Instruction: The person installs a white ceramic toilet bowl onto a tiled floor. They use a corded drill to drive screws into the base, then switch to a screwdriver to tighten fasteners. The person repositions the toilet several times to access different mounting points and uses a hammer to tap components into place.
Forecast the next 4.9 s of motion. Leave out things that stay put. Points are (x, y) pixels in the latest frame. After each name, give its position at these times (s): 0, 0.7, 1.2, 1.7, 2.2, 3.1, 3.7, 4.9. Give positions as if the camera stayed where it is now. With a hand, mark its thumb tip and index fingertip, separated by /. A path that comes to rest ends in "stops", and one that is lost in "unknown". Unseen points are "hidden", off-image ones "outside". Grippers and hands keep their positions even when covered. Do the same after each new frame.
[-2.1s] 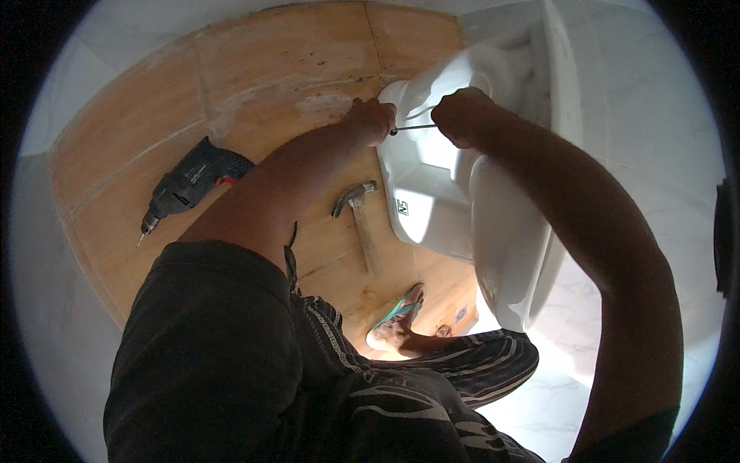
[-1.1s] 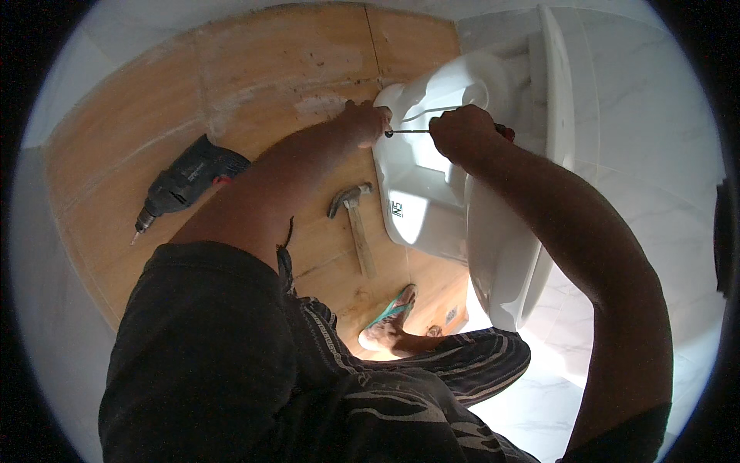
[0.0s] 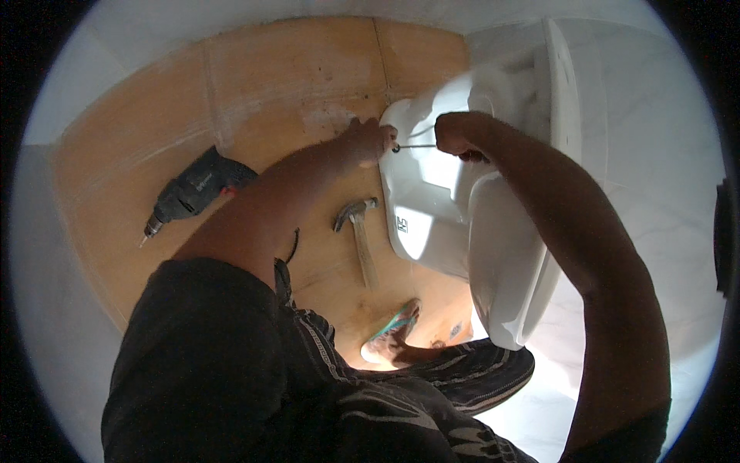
red and black screwdriver: (432, 146) (422, 150) (424, 140) (427, 157) (418, 148) (434, 153) (447, 159) outside
left hand: (379, 150)/(390, 145) (369, 151)/(390, 146) (369, 148)/(389, 146) (372, 147)/(391, 148) (367, 149)/(389, 141) (398, 151)/(394, 151) (404, 155)/(399, 153) (297, 42)/(291, 63)
right hand: (441, 149)/(445, 155) (436, 156)/(440, 159) (449, 155)/(450, 150) (441, 168)/(444, 170) (441, 166)/(443, 165) (463, 175)/(465, 173) (465, 178)/(466, 172) (546, 237)/(560, 232)

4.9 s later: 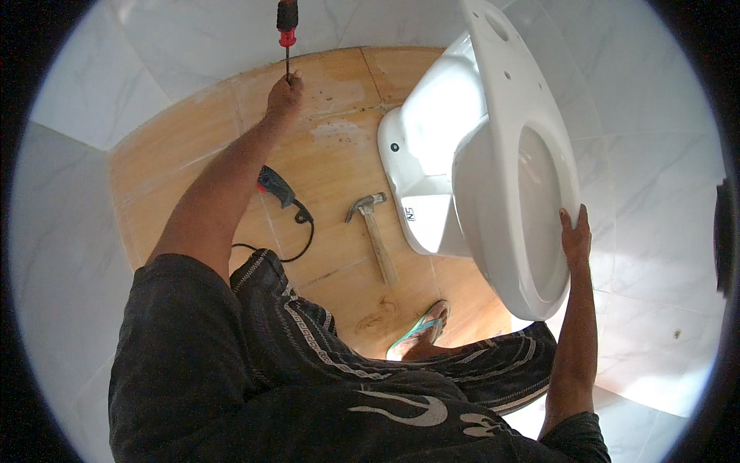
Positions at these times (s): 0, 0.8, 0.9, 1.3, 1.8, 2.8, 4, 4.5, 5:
red and black screwdriver: (287, 37) (305, 43) (308, 42) (330, 45) (367, 76) (632, 205) (570, 196) (567, 198) (556, 183)
left hand: (299, 71)/(299, 89) (309, 82)/(306, 101) (313, 82)/(309, 98) (330, 87)/(323, 105) (354, 102)/(334, 127) (616, 126)/(615, 95) (483, 126)/(492, 76) (487, 131)/(483, 83) (496, 123)/(509, 75)
right hand: (564, 209)/(581, 204) (563, 208)/(579, 203) (562, 205)/(578, 201) (560, 206)/(579, 202) (564, 206)/(579, 202) (650, 238)/(631, 204) (566, 204)/(574, 195) (562, 207)/(571, 197) (561, 190)/(555, 185)

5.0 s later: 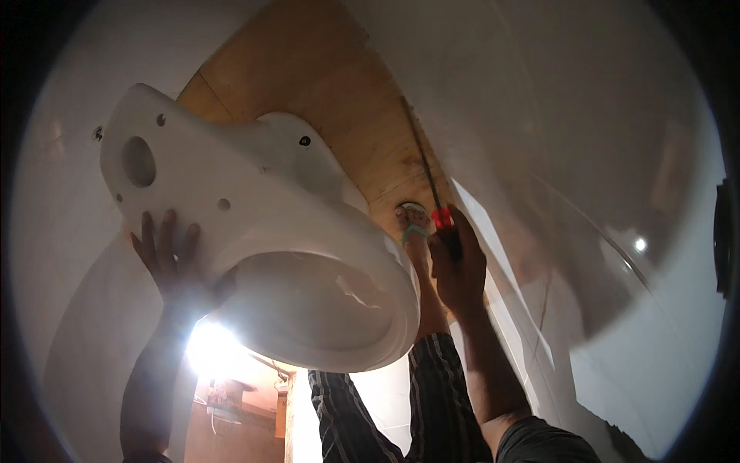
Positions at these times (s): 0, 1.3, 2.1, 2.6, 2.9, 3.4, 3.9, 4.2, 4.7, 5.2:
red and black screwdriver: (441, 214) (352, 174) (352, 171) (349, 168) (320, 148) (251, 147) (303, 140) (301, 140) (291, 138) (295, 133)
left hand: (224, 261)/(193, 224) (229, 268)/(194, 231) (231, 270)/(195, 230) (231, 271)/(193, 228) (231, 272)/(193, 228) (234, 270)/(194, 219) (234, 264)/(196, 213) (233, 265)/(192, 210) (234, 273)/(195, 220) (244, 272)/(208, 216)
right hand: (432, 237)/(446, 210) (361, 184)/(360, 174) (360, 180)/(360, 174) (354, 186)/(357, 178) (316, 162)/(328, 151) (236, 186)/(226, 161) (220, 170)/(225, 153) (234, 176)/(239, 165) (222, 171)/(234, 162) (215, 179)/(233, 161)

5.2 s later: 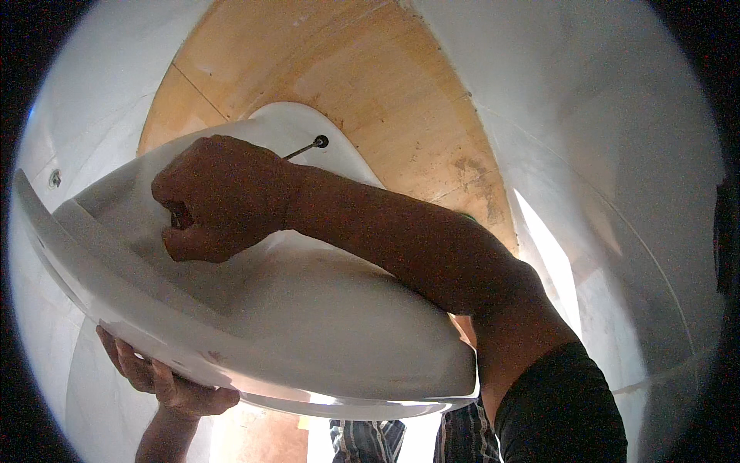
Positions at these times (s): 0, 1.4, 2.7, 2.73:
red and black screwdriver: (291, 155) (295, 160) (345, 120) (341, 118)
left hand: (239, 392)/(163, 367) (230, 391)/(151, 365) (227, 377)/(136, 345) (227, 374)/(135, 342)
right hand: (169, 262)/(200, 213) (181, 245)/(205, 206) (347, 128)/(348, 119) (345, 130)/(346, 120)

